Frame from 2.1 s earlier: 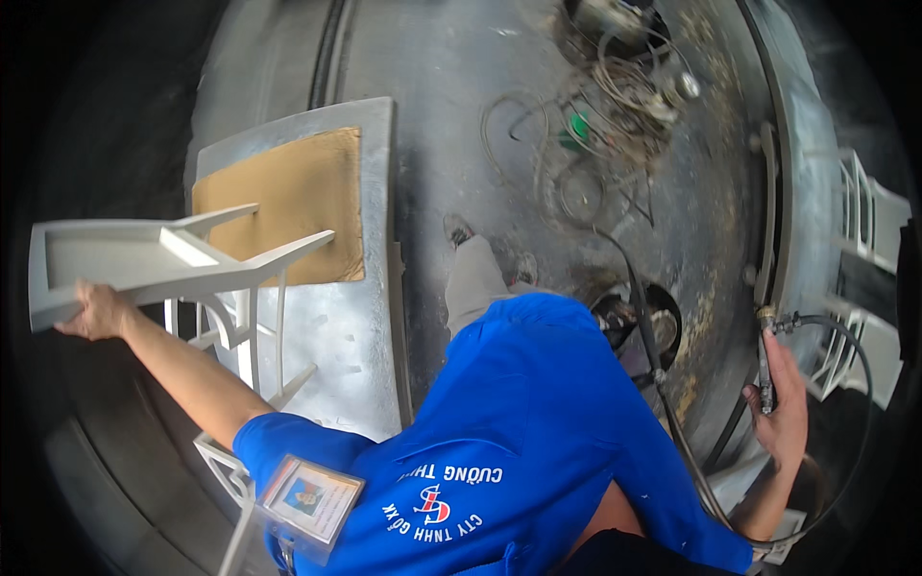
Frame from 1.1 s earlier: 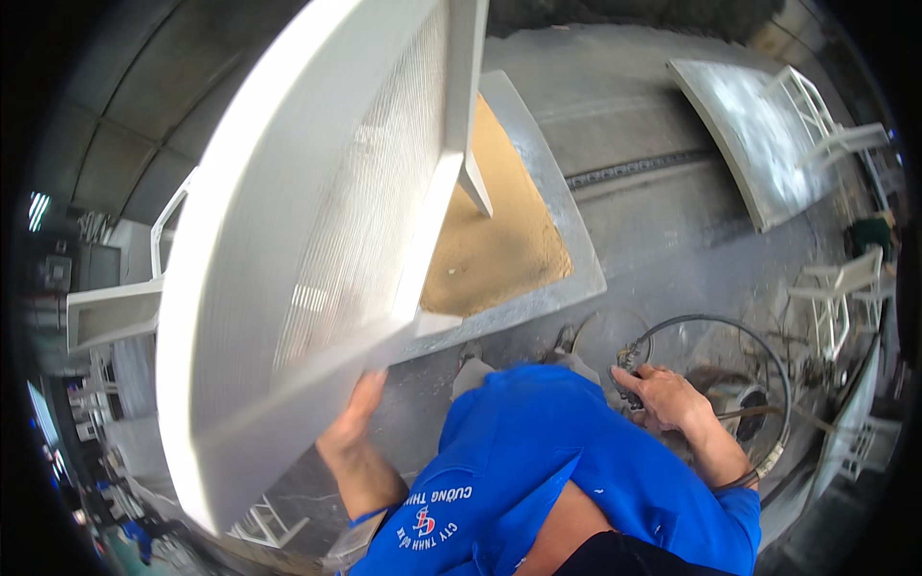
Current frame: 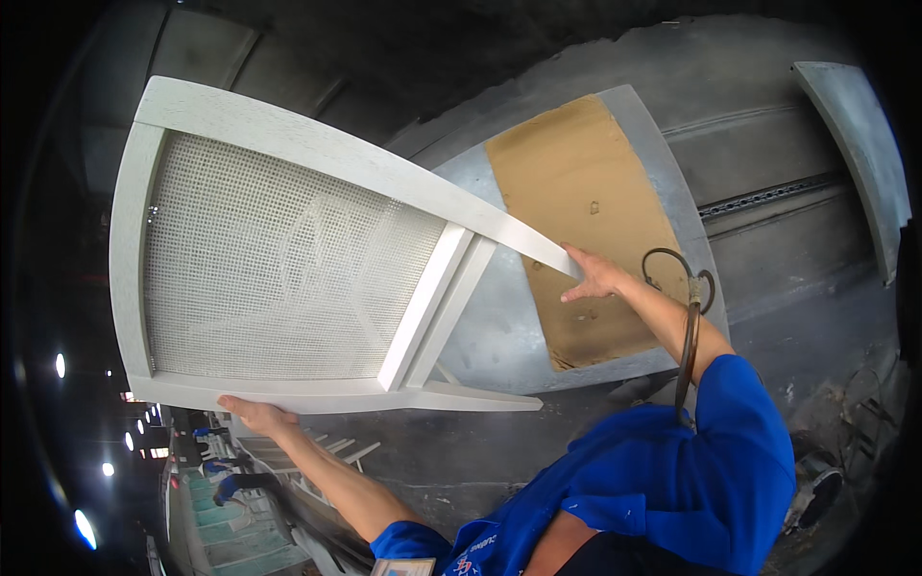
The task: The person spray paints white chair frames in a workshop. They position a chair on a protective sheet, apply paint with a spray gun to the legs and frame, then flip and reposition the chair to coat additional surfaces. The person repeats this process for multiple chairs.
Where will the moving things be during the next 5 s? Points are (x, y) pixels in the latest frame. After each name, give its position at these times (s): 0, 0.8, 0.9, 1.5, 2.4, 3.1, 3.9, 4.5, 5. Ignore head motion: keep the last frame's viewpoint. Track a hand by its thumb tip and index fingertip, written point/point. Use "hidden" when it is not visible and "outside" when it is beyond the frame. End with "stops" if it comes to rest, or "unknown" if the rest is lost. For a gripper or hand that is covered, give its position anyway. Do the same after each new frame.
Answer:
white chair with mesh back: (367, 288) (497, 322) (509, 319) (585, 300) (601, 249) (598, 213) (611, 222) stops
metal paint spray gun: (791, 362) (780, 395) (789, 402) hidden hidden (799, 483) (775, 472) (797, 411) (839, 401)
dark spray gun hose: (693, 324) (811, 480) (816, 486) (790, 536) (842, 433) (815, 555) (812, 550) hidden (796, 554)
left hand: (219, 400)/(237, 380) (205, 265)/(221, 256) (229, 248)/(250, 240) (412, 179)/(425, 194) (529, 403)/(509, 365) (501, 250)/(500, 252) (751, 464)/(766, 448) outside/(780, 567) outside
right hand: (565, 298)/(566, 243) (693, 398)/(694, 349) (708, 417)/(714, 363) (724, 418)/(744, 356) (749, 312)/(754, 273) (845, 398)/(854, 356) (858, 375)/(874, 345) (784, 436)/(805, 399) (762, 449)/(770, 443)

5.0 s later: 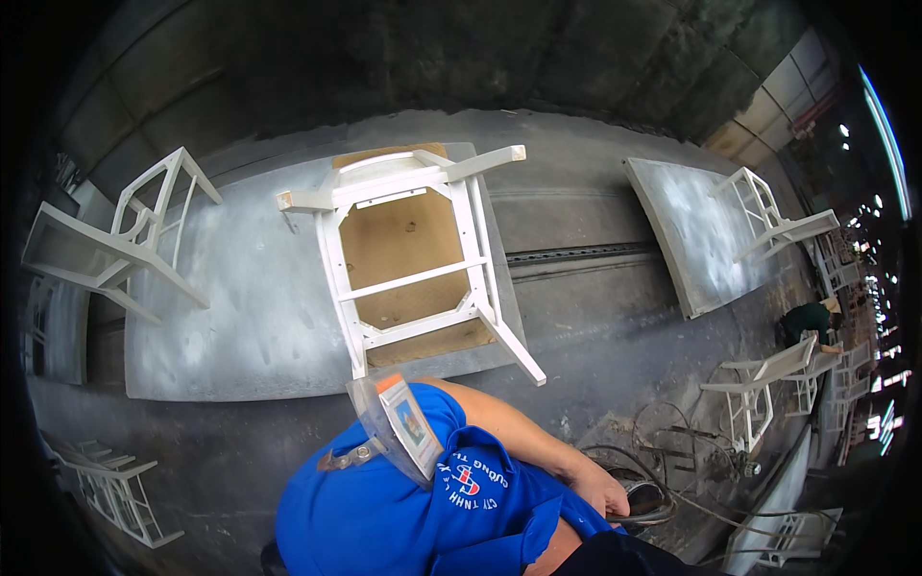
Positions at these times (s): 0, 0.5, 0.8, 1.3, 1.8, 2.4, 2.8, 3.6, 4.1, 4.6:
metal paint spray gun: (630, 377) (683, 339) (739, 179) outside (401, 25) (354, 150) (358, 152) (377, 144) (339, 140) (446, 205)
dark spray gun hose: (648, 511) (648, 506) (673, 440) (675, 273) (526, 222) (462, 221) (458, 224) (468, 235) (453, 266) (562, 433)
left hand: (594, 533)/(601, 533) (563, 499)/(572, 494) (543, 432)/(552, 426) (535, 373)/(543, 351) (473, 364)/(479, 329) (424, 352)/(423, 322) (416, 355)/(416, 328) (411, 366)/(409, 341) (413, 388)/(415, 359) (432, 428)/(444, 403)
right hand: (561, 450)/(569, 447) (692, 319)/(702, 310) (746, 184)/(753, 157) outside (385, 33)/(391, 14) (349, 159)/(345, 142) (351, 160)/(350, 144) (369, 151)/(373, 136) (332, 150)/(335, 131) (433, 216)/(443, 183)

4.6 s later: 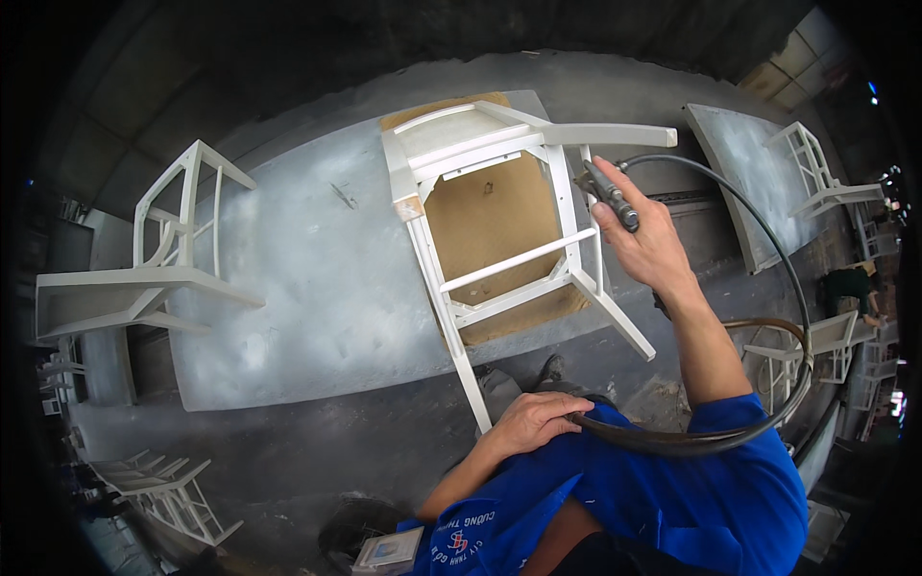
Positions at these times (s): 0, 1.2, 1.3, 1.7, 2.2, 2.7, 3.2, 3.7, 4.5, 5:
white chair with mesh back: (493, 209) (493, 209) (493, 209) (493, 209) (493, 209) (493, 209) (493, 209) (493, 209) (478, 231) (485, 230)
metal paint spray gun: (606, 194) (631, 254) (630, 265) (721, 246) (685, 203) (683, 266) (712, 218) (712, 280) (741, 359) (728, 370)
dark spray gun hose: (728, 439) (737, 445) (739, 436) (776, 392) (770, 321) (770, 327) (786, 328) (788, 356) (801, 359) (786, 361)
left hand: (575, 429)/(590, 405) (612, 463)/(624, 441) (614, 460)/(626, 437) (678, 415)/(682, 394) (730, 385)/(724, 366) (739, 381)/(729, 365) (734, 391)/(727, 373) (730, 399)/(727, 378) (547, 281)/(537, 288) (553, 274)/(541, 278)
right hand: (595, 209)/(595, 165) (622, 268)/(621, 219) (627, 283)/(622, 231) (719, 256)/(709, 222) (689, 214)/(674, 188) (684, 271)/(669, 251) (714, 229)/(702, 201) (713, 286)/(702, 264) (741, 377)/(741, 350) (728, 391)/(729, 363)

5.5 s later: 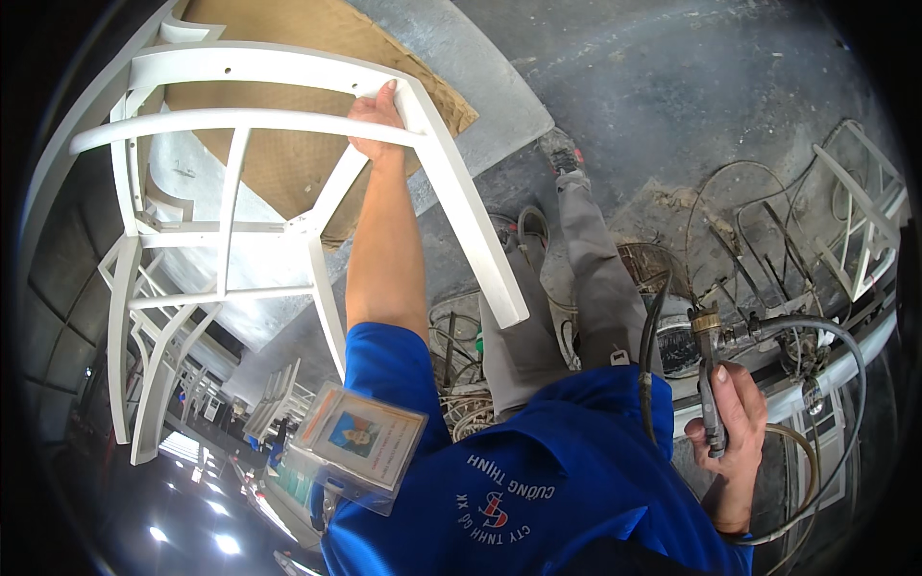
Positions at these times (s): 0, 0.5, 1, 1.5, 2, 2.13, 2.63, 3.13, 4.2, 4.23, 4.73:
white chair with mesh back: (230, 158) (233, 156) (237, 152) (256, 133) (244, 150) (230, 152) (227, 152) (228, 151) (222, 178) stops
metal paint spray gun: (710, 377) (693, 376) (679, 384) (632, 393) (640, 387) (631, 380) (634, 375) (631, 373) (773, 575) outside outside
dark spray gun hose: (807, 507) (794, 516) (781, 524) (732, 550) (756, 528) (737, 536) (733, 533) (731, 531) (639, 566) (636, 568) outside
left hand: (390, 82)/(383, 111) (387, 70)/(378, 104) (376, 86)/(365, 116) (364, 81)/(354, 107) (387, 95)/(369, 116) (380, 109)/(356, 127) (385, 97)/(363, 124) (371, 85)/(360, 112) (586, 403)/(615, 381) (585, 405)/(614, 387) (524, 465)/(537, 464)
right hand: (676, 427)/(715, 365) (660, 427)/(697, 365) (647, 426)/(678, 371) (599, 424)/(621, 375) (606, 423)/(622, 377) (602, 422)/(617, 378) (601, 422)/(623, 372) (599, 419)/(624, 367) unknown

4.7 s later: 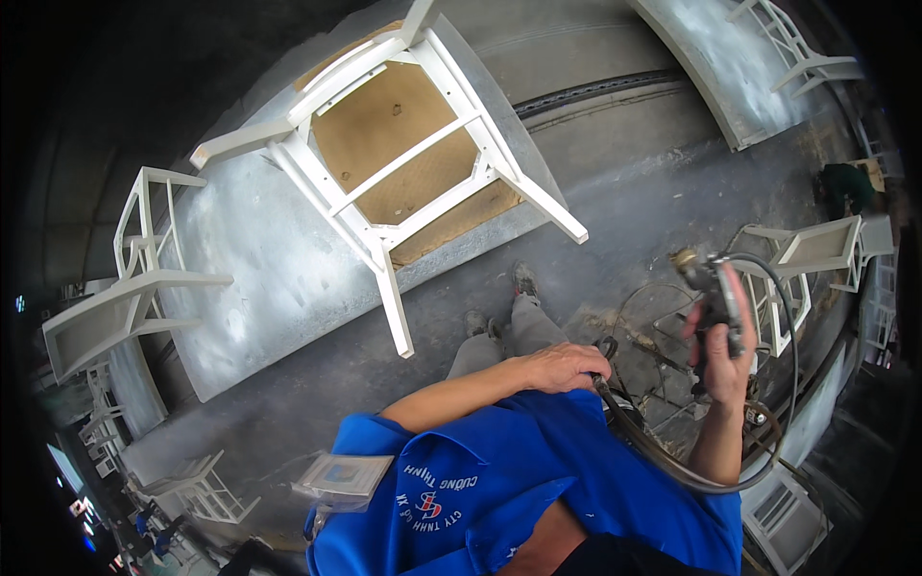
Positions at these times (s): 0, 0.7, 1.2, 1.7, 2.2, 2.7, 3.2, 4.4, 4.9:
metal paint spray gun: (715, 295) (711, 181) (672, 218) (424, 294) (504, 270) (541, 262) (477, 314) (461, 280) (490, 282)
dark spray gun hose: (684, 475) (751, 398) (741, 420) (624, 466) (626, 422) (632, 431) (599, 411) (586, 387) (612, 404)
left hand: (589, 387)/(602, 377) (627, 377)/(629, 357) (610, 383)/(613, 361) (506, 423)/(511, 403) (516, 423)/(520, 405) (506, 420)/(508, 402) (497, 420)/(498, 402) (480, 406)/(478, 390) (487, 408)/(484, 390)
right hand: (717, 324)/(725, 261) (713, 199)/(694, 137) (665, 236)/(660, 178) (414, 327)/(408, 248) (493, 288)/(490, 246) (529, 274)/(534, 237) (474, 328)/(468, 292) (453, 296)/(445, 255) (484, 301)/(474, 257)

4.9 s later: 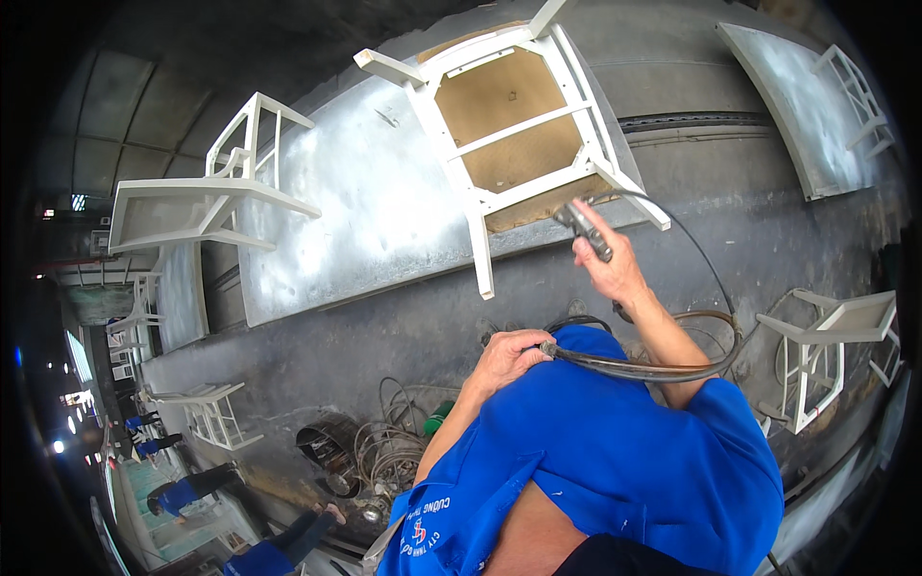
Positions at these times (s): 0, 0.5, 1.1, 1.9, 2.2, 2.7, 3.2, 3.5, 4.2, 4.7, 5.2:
metal paint spray gun: (583, 228) (559, 92) (504, 232) (386, 280) (390, 247) (336, 197) (351, 216) (366, 237) (349, 197) (391, 248) (350, 219)
dark spray gun hose: (670, 372) (662, 324) (575, 425) (385, 447) (357, 409) (303, 376) (308, 379) (316, 390) (302, 381) (321, 399) (331, 400)
left hand: (550, 358)/(552, 339) (536, 348)/(538, 335) (476, 352)/(483, 338) (358, 359)/(366, 350) (331, 341)/(339, 333) (312, 328)/(319, 323) (305, 328)/(313, 324) (304, 329)/(312, 325) (300, 330)/(306, 327) (299, 334)/(306, 330) (315, 338)/(323, 334)
right hand: (576, 242)/(573, 204) (542, 94)/(554, 64) (490, 245)/(501, 198) (374, 288)/(393, 256) (379, 254)/(398, 229) (329, 201)/(340, 171) (342, 221)/(359, 197) (357, 238)/(375, 216) (338, 198)/(357, 173) (378, 247)/(404, 230) (339, 226)/(358, 196)

